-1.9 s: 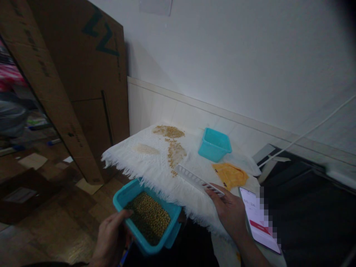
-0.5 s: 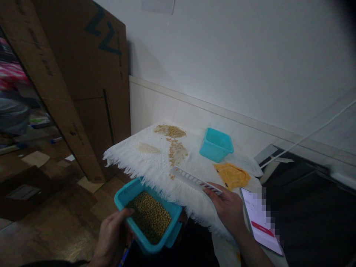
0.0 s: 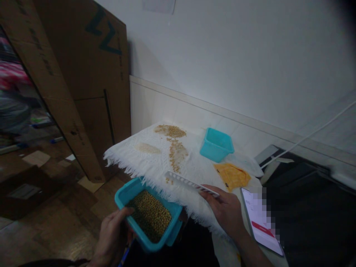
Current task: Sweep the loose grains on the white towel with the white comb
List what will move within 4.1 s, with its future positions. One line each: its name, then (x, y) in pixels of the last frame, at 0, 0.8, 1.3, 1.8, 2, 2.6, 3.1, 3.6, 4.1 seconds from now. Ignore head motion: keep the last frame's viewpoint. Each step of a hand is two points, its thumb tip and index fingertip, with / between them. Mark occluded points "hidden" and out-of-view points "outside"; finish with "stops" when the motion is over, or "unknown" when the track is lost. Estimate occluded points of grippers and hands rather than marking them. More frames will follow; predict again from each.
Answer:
white slotted plastic comb: (192, 186) (198, 177) (197, 177) (197, 181) (197, 183) (188, 194) (197, 173) stops
right hand: (201, 189)/(196, 188) (207, 180)/(204, 179) (205, 181)/(202, 180) (205, 185)/(202, 184) (204, 186)/(202, 186) (197, 196)/(193, 197) (204, 176)/(203, 177) (204, 180)/(201, 178) (203, 179)/(201, 178)

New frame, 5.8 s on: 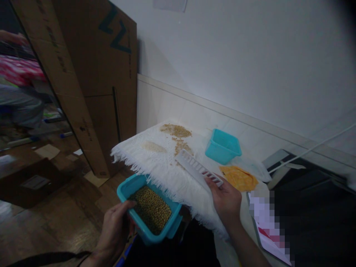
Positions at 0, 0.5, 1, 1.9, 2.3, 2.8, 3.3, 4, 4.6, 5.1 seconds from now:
white slotted plastic comb: (198, 171) (195, 171) (194, 171) (193, 176) (192, 177) (193, 178) stops
right hand: (206, 177)/(204, 175) (202, 175)/(200, 173) (201, 177)/(199, 174) (201, 182)/(198, 179) (200, 184)/(197, 181) (201, 186)/(198, 183) (202, 186)/(199, 184) (199, 183)/(195, 182) (199, 182)/(196, 181) (200, 185)/(197, 183)

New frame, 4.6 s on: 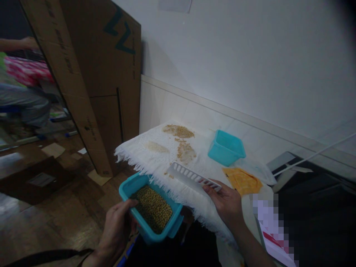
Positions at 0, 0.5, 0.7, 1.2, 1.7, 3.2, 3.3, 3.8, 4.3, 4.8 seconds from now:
white slotted plastic comb: (193, 179) (194, 181) (195, 183) (190, 185) (191, 167) (185, 177) (191, 168) (199, 162) (196, 161) (192, 163)
loose yellow grains: (185, 153) (185, 153) (185, 153) (185, 153) (186, 148) (185, 152) (185, 147) (181, 147) (180, 146) (183, 144)
right hand: (202, 183)/(199, 182) (203, 186)/(200, 184) (203, 187)/(200, 186) (199, 189)/(196, 188) (197, 172)/(195, 170) (194, 181)/(191, 179) (198, 173)/(196, 172) (204, 163)/(204, 164) (202, 164)/(201, 165) (198, 165)/(197, 167)

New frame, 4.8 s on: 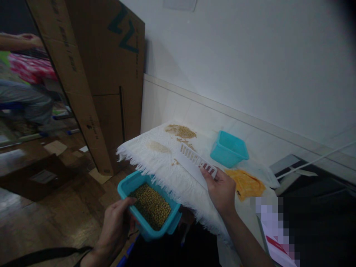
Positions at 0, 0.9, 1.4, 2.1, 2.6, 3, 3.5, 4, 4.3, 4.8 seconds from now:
white slotted plastic comb: (195, 164) (195, 167) (195, 167) (196, 171) (196, 175) (195, 177) (192, 177) (203, 163) (204, 167) (200, 166)
loose yellow grains: (186, 145) (187, 147) (187, 147) (188, 149) (187, 150) (188, 151) (187, 152) (184, 148) (184, 148) (183, 146)
right hand: (202, 167)/(200, 168) (202, 168)/(201, 168) (201, 170)/(200, 170) (204, 175)/(202, 174) (203, 178)/(200, 178) (202, 182)/(200, 180) (199, 181)/(197, 179) (209, 165)/(208, 166) (211, 169)/(210, 171) (205, 167)/(203, 170)

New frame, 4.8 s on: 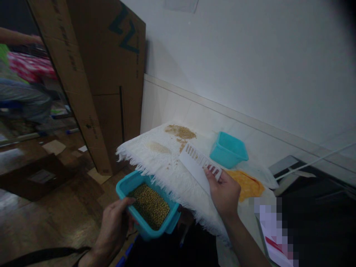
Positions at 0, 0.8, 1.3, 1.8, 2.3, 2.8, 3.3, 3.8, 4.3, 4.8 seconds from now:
white slotted plastic comb: (200, 166) (194, 164) (188, 165) (186, 165) (184, 165) (180, 167) (178, 171) (184, 176) (195, 169) (201, 150)
loose yellow grains: (183, 146) (186, 148) (187, 149) (187, 151) (187, 151) (187, 151) (186, 153) (187, 152) (187, 147) (182, 143)
right hand: (205, 168)/(203, 170) (199, 166)/(198, 168) (194, 169)/(192, 170) (192, 168)/(191, 168) (189, 169)/(188, 168) (185, 171)/(184, 170) (185, 176)/(183, 175) (193, 180)/(192, 178) (203, 169)/(203, 167) (207, 148)/(209, 149)

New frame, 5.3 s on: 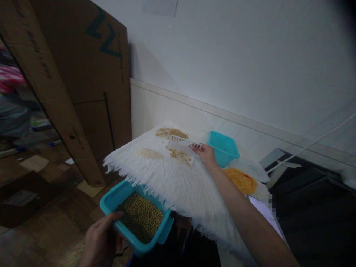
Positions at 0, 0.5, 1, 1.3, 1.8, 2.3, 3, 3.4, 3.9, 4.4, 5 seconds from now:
white slotted plastic comb: (185, 146) (188, 154) (199, 158) (198, 160) (194, 166) (210, 176) (205, 182) (207, 183) (202, 186) (197, 184) (192, 186)
teal tub with beans: (137, 215) (137, 215) (138, 217) (139, 217) (140, 217) (140, 219) (143, 220) stops
loose yellow grains: (179, 155) (175, 159) (175, 160) (175, 160) (173, 163) (175, 161) stops
left hand: (123, 211)/(116, 231) (122, 209)/(118, 231) (124, 211)/(119, 231) (125, 211)/(120, 233) (125, 211)/(120, 232) (126, 212)/(120, 233) (130, 214)/(123, 235) (131, 214)/(125, 233) (130, 214)/(125, 235) stops
right hand: (188, 145)/(190, 148) (191, 153)/(193, 154) (204, 160)/(202, 160) (201, 162)/(200, 163) (200, 167)/(199, 168) (217, 182)/(216, 183) (214, 191)/(211, 188) (215, 192)/(212, 188) (210, 194)/(207, 191) (206, 191)/(203, 188) (202, 193)/(198, 190)

